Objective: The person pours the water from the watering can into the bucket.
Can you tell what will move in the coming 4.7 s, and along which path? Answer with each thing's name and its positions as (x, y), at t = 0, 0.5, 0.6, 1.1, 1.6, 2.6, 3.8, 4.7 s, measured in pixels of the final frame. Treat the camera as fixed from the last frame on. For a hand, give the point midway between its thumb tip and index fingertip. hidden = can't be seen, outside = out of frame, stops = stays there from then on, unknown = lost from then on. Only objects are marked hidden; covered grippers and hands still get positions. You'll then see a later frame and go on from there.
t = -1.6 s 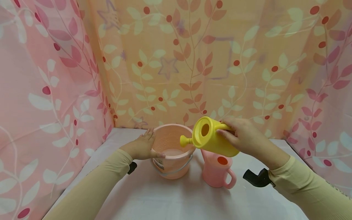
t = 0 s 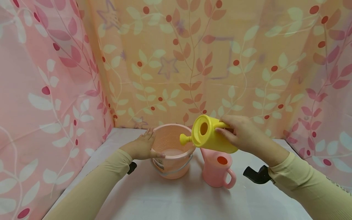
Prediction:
yellow watering can: (215, 134) (215, 134) (215, 134) (214, 134) (212, 134) (210, 132) (206, 129) (205, 127)

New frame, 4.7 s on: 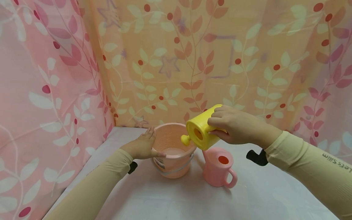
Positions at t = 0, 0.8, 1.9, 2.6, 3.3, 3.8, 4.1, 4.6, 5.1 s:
yellow watering can: (206, 127) (206, 127) (208, 127) (214, 128) (224, 129) (232, 133) (238, 136) (250, 142) (261, 152)
right hand: (214, 132) (214, 133) (216, 131) (221, 128) (232, 125) (244, 126) (253, 129) (270, 139) (282, 151)

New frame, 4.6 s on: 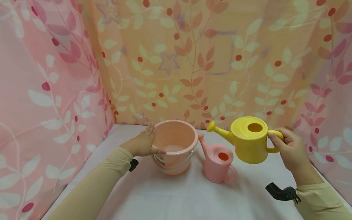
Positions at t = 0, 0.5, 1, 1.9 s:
yellow watering can: (250, 139) (261, 149) (262, 156) (257, 166)
right hand: (270, 137) (282, 148) (281, 156) (275, 166)

